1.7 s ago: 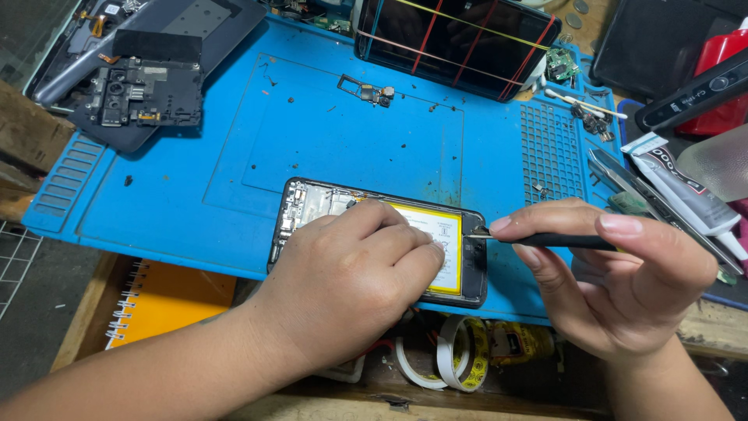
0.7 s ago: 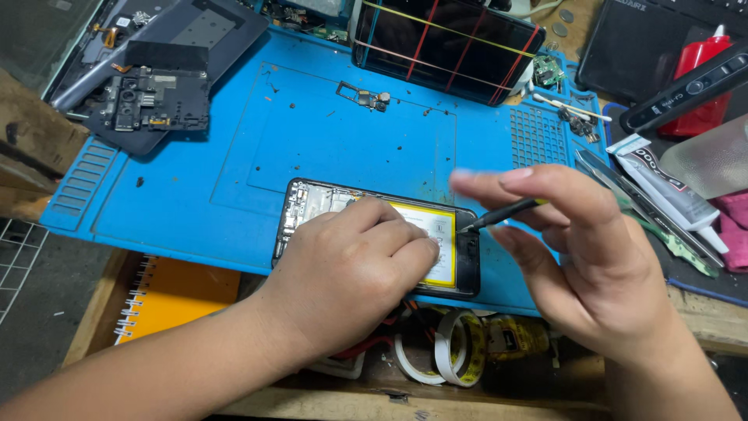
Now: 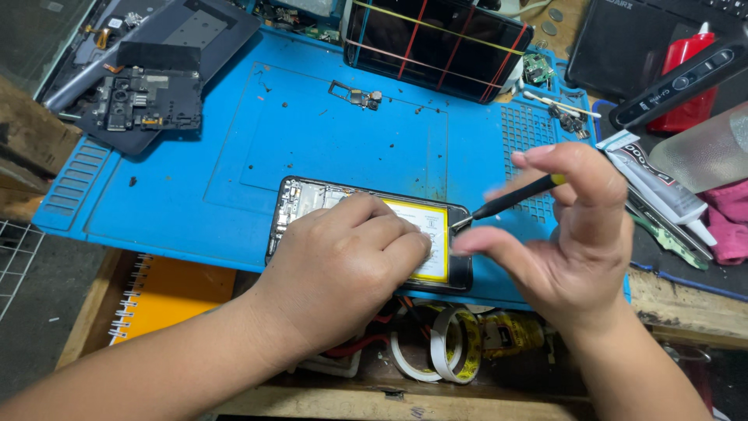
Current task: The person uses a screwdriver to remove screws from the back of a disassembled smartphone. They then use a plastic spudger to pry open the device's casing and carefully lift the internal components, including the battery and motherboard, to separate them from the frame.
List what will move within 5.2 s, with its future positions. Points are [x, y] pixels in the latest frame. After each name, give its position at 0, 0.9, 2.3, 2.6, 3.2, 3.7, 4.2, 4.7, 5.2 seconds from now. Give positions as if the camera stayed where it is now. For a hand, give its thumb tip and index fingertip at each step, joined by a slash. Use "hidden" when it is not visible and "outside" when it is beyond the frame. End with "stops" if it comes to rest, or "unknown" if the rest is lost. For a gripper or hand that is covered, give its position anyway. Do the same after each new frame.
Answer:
black precision screwdriver with yellow cap: [514, 198] [511, 209] [520, 210] [519, 202] [610, 222] [555, 266] [553, 266] [555, 273] [560, 280]
left hand: [401, 264]/[408, 254] [405, 270]/[408, 261] [415, 275]/[414, 271] [430, 265]/[434, 254] [444, 264]/[436, 258] [450, 265]/[438, 258] [442, 271]/[444, 257] stops
right hand: [467, 243]/[544, 153] [472, 245]/[540, 183] [501, 229]/[540, 177] [508, 225]/[529, 164] [546, 237]/[675, 177] [510, 278]/[522, 244] [507, 280]/[523, 252] [508, 286]/[514, 262] [503, 287]/[520, 259]

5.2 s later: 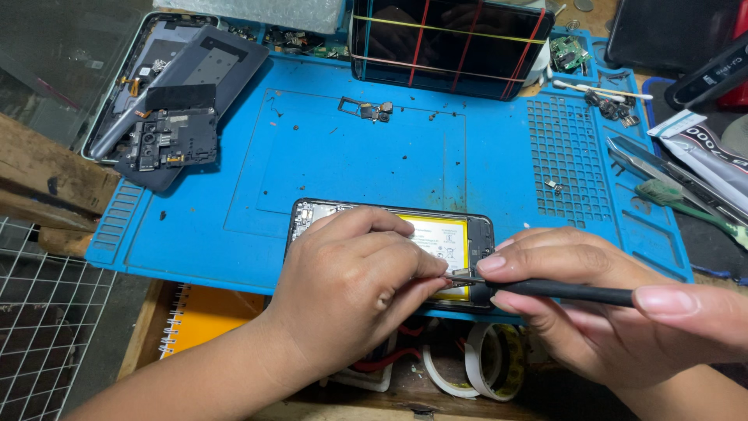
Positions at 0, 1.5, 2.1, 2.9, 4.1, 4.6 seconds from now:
black precision screwdriver with yellow cap: [559, 290] [594, 214] [560, 221] [504, 174] [513, 182] [518, 191]
left hand: [438, 284]/[431, 271] [464, 326]/[450, 225] [462, 326]/[453, 230] [453, 323]/[438, 233] [461, 324]/[429, 242] [461, 322]/[431, 243]
right hand: [499, 297]/[510, 269] [544, 223]/[692, 142] [524, 240]/[625, 163] [500, 163]/[522, 108] [488, 196]/[521, 130] [474, 206]/[528, 131]

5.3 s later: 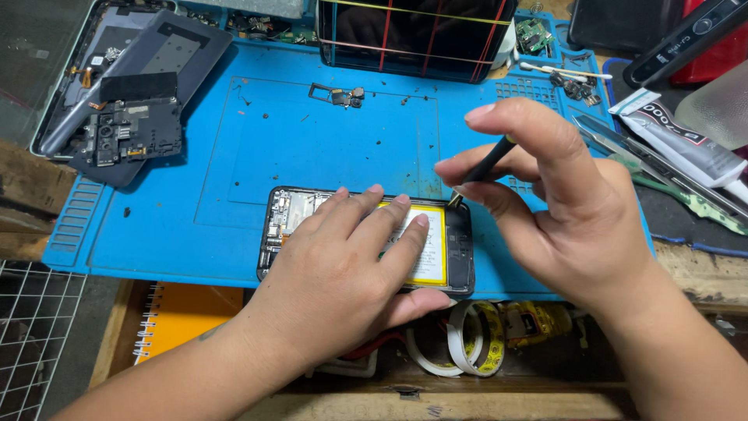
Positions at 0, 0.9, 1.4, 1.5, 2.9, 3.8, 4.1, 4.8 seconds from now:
black precision screwdriver with yellow cap: [484, 167] [472, 158] [561, 139] [570, 162] [553, 179] [490, 179] [487, 177] [505, 171]
right hand: [474, 187]/[485, 114] [448, 174]/[506, 136] [528, 155]/[606, 113] [543, 170]/[620, 132] [531, 192]/[600, 155] [461, 203]/[492, 131] [484, 203]/[483, 141] [454, 187]/[514, 111]

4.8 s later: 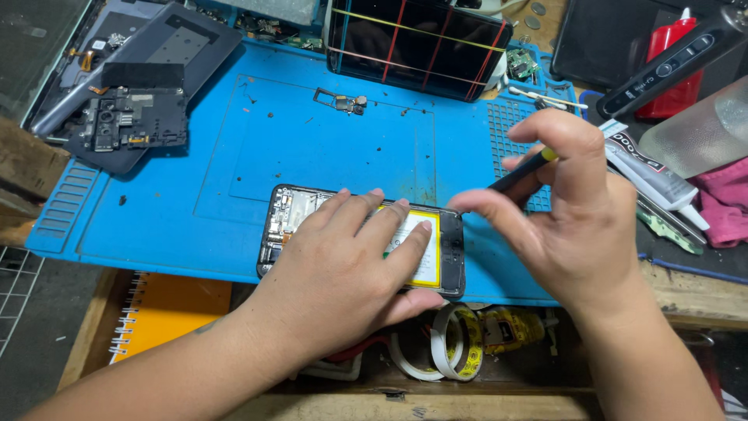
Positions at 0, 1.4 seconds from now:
right hand: [461, 192]/[523, 125] [481, 194]/[529, 124]

